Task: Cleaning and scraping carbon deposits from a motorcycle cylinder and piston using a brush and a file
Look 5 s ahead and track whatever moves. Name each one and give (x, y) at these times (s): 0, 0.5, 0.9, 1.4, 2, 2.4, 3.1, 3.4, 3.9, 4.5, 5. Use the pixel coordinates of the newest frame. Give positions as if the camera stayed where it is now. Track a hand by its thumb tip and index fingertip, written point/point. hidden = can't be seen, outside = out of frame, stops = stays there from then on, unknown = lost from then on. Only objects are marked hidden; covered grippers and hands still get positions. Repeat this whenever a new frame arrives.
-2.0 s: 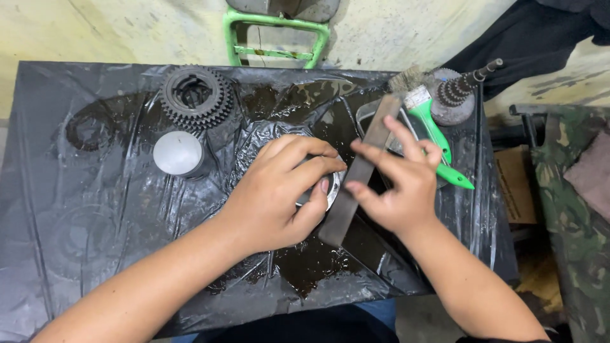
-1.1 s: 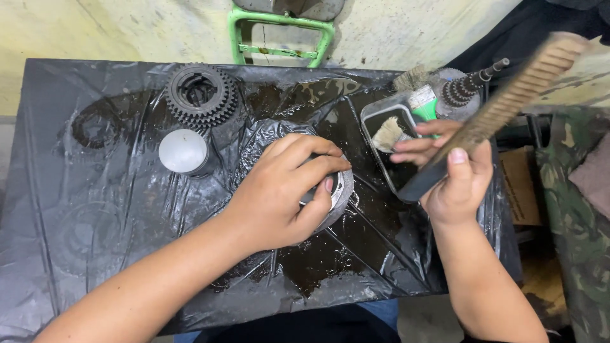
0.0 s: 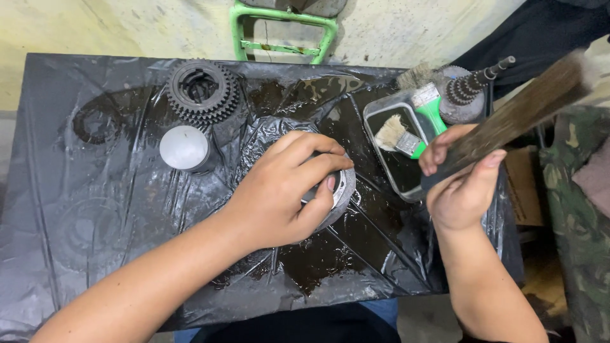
wooden-handled wire brush: (505, 122) (502, 133) (468, 164) (367, 187) (367, 166) (366, 164) (367, 165) (369, 163) (358, 183) (373, 165) (351, 197)
left hand: (329, 178)/(350, 166) (328, 178)/(349, 166) (329, 178)/(349, 165) (328, 179)/(348, 164) (329, 178)/(347, 163) (330, 177)/(348, 164) (328, 176)/(346, 164) (327, 177)/(346, 165) (345, 182)/(343, 180) (340, 183)/(343, 180) (343, 193)/(344, 181)
right hand: (499, 155)/(443, 144) (443, 139)/(424, 124) (426, 142)/(418, 132) (395, 205)/(361, 146) (347, 201)/(346, 102) (351, 176)/(343, 109) (352, 177)/(367, 144) (351, 176)/(368, 140) (342, 198)/(357, 165) (358, 174)/(373, 146) (331, 218)/(344, 172)

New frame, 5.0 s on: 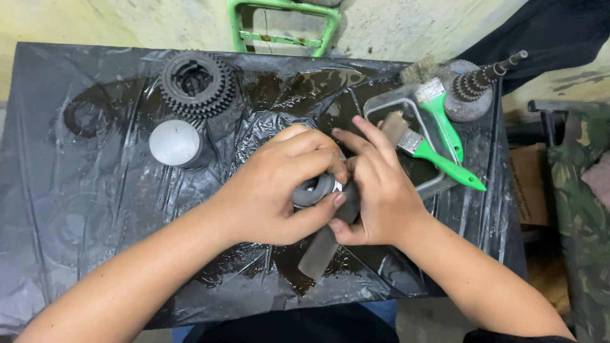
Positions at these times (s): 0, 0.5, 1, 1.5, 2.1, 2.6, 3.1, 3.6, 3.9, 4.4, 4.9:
wooden-handled wire brush: (350, 198) (363, 180) (374, 165) (369, 177) (362, 179) (377, 163) (370, 168) (352, 194) (377, 162) (363, 180) (351, 196)
right hand: (328, 220)/(343, 172) (344, 195)/(359, 161) (358, 176)/(377, 146) (352, 187)/(366, 159) (343, 197)/(343, 124) (361, 166)/(370, 100) (354, 174)/(361, 105) (333, 204)/(341, 126) (362, 167)/(373, 95) (346, 186)/(356, 113) (334, 206)/(333, 134)

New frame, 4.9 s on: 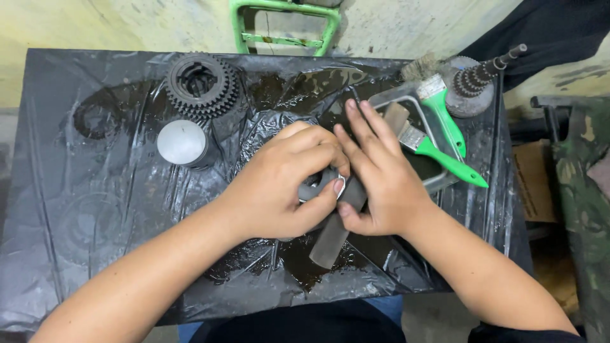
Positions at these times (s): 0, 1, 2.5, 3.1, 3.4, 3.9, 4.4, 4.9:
wooden-handled wire brush: (355, 191) (375, 161) (380, 152) (357, 191) (368, 177) (365, 187) (369, 173) (380, 160)
left hand: (339, 182)/(342, 174) (339, 181)/(345, 177) (337, 182)/(344, 175) (342, 199)/(342, 182) (329, 208)/(344, 202) (344, 206)/(343, 208) stops
right hand: (338, 201)/(336, 129) (363, 164)/(355, 106) (363, 160)/(383, 83) (341, 198)/(342, 127) (354, 180)/(366, 102) (350, 196)/(359, 118) (356, 181)/(364, 103) (363, 163)/(373, 90)

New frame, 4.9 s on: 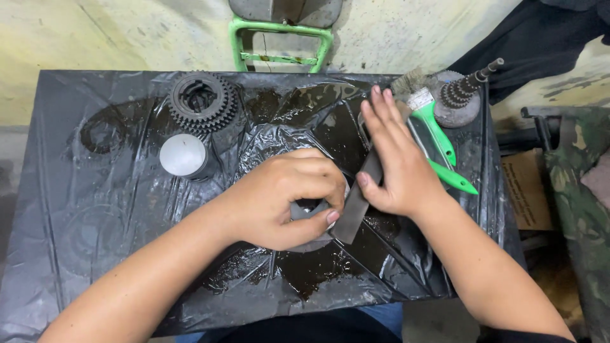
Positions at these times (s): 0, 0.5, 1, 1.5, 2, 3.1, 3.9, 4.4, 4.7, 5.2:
wooden-handled wire brush: (372, 170) (362, 184) (354, 195) (354, 195) (362, 182) (361, 183) (369, 172) (362, 183) (369, 172) (360, 185)
left hand: (336, 212)/(336, 217) (332, 212)/(337, 214) (331, 212)/(340, 212) (314, 181)/(345, 169) (291, 160)/(339, 163) (299, 176)/(337, 151) (294, 148)/(321, 136) (290, 159)/(292, 159) (302, 175)/(289, 175) (282, 136)/(276, 143)
right hand: (355, 173)/(363, 104) (349, 188)/(353, 118) (341, 205)/(336, 133) (342, 204)/(338, 133) (349, 186)/(348, 119) (347, 187)/(351, 117) (356, 172)/(367, 103) (347, 187)/(351, 117) (354, 175)/(363, 107) (346, 186)/(353, 111)

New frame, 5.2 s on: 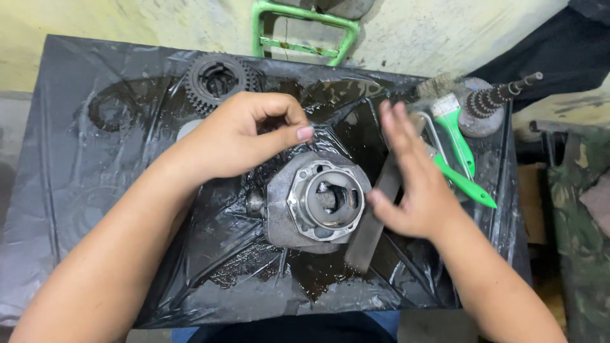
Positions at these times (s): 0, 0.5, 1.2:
wooden-handled wire brush: (385, 192) (379, 199) (396, 179)
left hand: (311, 134)/(303, 141) (307, 119)/(293, 123) (370, 188)/(383, 169)
right hand: (369, 191)/(386, 116) (363, 202)/(375, 126) (381, 180)/(402, 111)

